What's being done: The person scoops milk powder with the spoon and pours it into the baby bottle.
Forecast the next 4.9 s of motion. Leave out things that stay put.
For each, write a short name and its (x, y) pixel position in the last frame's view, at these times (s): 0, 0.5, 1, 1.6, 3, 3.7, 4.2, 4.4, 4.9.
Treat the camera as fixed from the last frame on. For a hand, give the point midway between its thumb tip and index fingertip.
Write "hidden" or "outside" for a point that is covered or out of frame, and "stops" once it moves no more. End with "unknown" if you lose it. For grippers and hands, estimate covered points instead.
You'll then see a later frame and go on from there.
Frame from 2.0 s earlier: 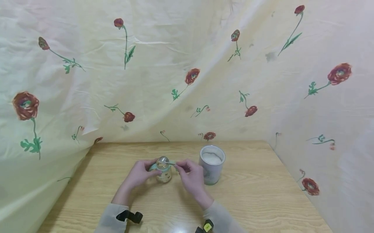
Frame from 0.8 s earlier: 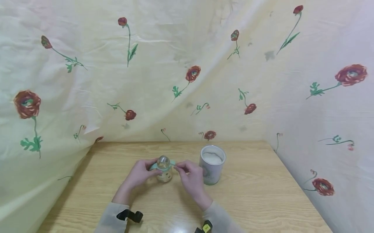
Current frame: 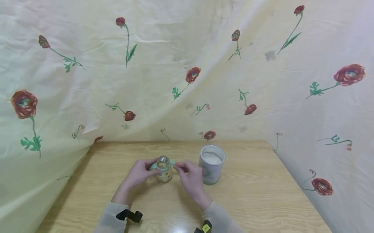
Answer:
metal measuring spoon: (169, 163) (169, 158) (181, 151) (210, 148) (218, 156) (216, 156) (214, 158) (213, 159) (212, 160)
left hand: (167, 165) (167, 162) (164, 157) (174, 151) (208, 157) (210, 157) stops
right hand: (181, 167) (183, 161) (198, 154) (227, 150) (230, 157) (227, 158) (223, 159) (222, 160) (218, 161)

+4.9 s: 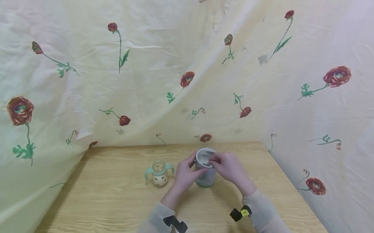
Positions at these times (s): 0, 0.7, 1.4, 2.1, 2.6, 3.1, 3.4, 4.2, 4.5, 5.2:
metal measuring spoon: (209, 162) (208, 163) (209, 162) (213, 161) stops
right hand: (215, 163) (215, 162) (222, 158) (230, 160) stops

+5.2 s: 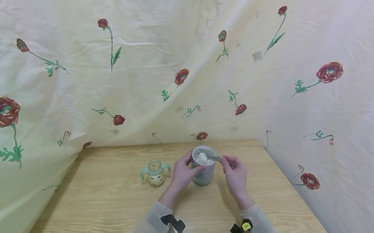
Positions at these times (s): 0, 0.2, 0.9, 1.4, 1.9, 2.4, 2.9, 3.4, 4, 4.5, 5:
metal measuring spoon: (210, 157) (210, 157) (211, 156) (210, 155) (206, 153) (197, 153) (190, 153) (171, 158) (163, 160) (162, 163) (160, 166)
right hand: (228, 158) (228, 158) (229, 156) (228, 156) (226, 155) (218, 154) (210, 155) (191, 158) (181, 159) (178, 163) (172, 168)

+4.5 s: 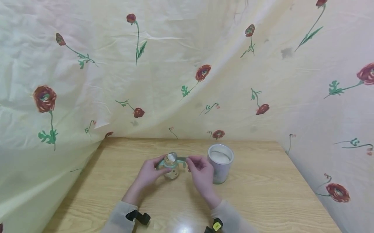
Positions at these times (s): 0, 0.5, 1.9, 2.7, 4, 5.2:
metal measuring spoon: (178, 158) (177, 161) (177, 161) (178, 161) (187, 151) (224, 147)
right hand: (194, 159) (188, 164) (189, 165) (190, 165) (204, 156) (240, 147)

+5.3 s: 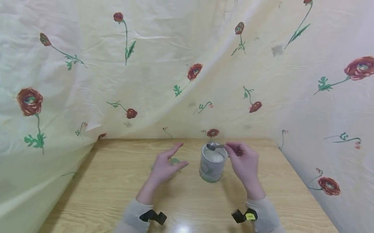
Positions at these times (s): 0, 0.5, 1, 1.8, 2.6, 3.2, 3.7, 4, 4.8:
metal measuring spoon: (217, 146) (219, 151) (218, 152) (216, 158) (215, 159) (217, 156) (221, 155) (222, 156) (222, 159)
left hand: (191, 153) (209, 153) (214, 155) (214, 155) (215, 155) (216, 154) (218, 155) (218, 156) (219, 158)
right hand: (232, 146) (229, 152) (227, 154) (225, 157) (222, 157) (230, 152) (238, 155) stops

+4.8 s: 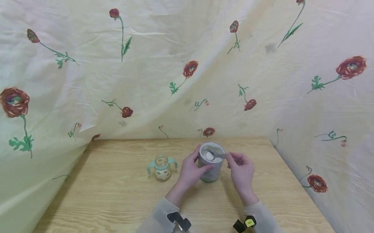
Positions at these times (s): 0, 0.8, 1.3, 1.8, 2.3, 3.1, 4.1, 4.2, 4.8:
metal measuring spoon: (217, 155) (218, 153) (218, 151) (213, 148) (208, 148) (198, 147) (175, 154) (174, 154) (171, 157)
left hand: (213, 155) (212, 154) (205, 151) (191, 149) (175, 150) (166, 158) (166, 162) stops
right hand: (234, 154) (237, 152) (237, 150) (233, 148) (228, 147) (219, 147) (195, 153) (194, 153) (188, 156)

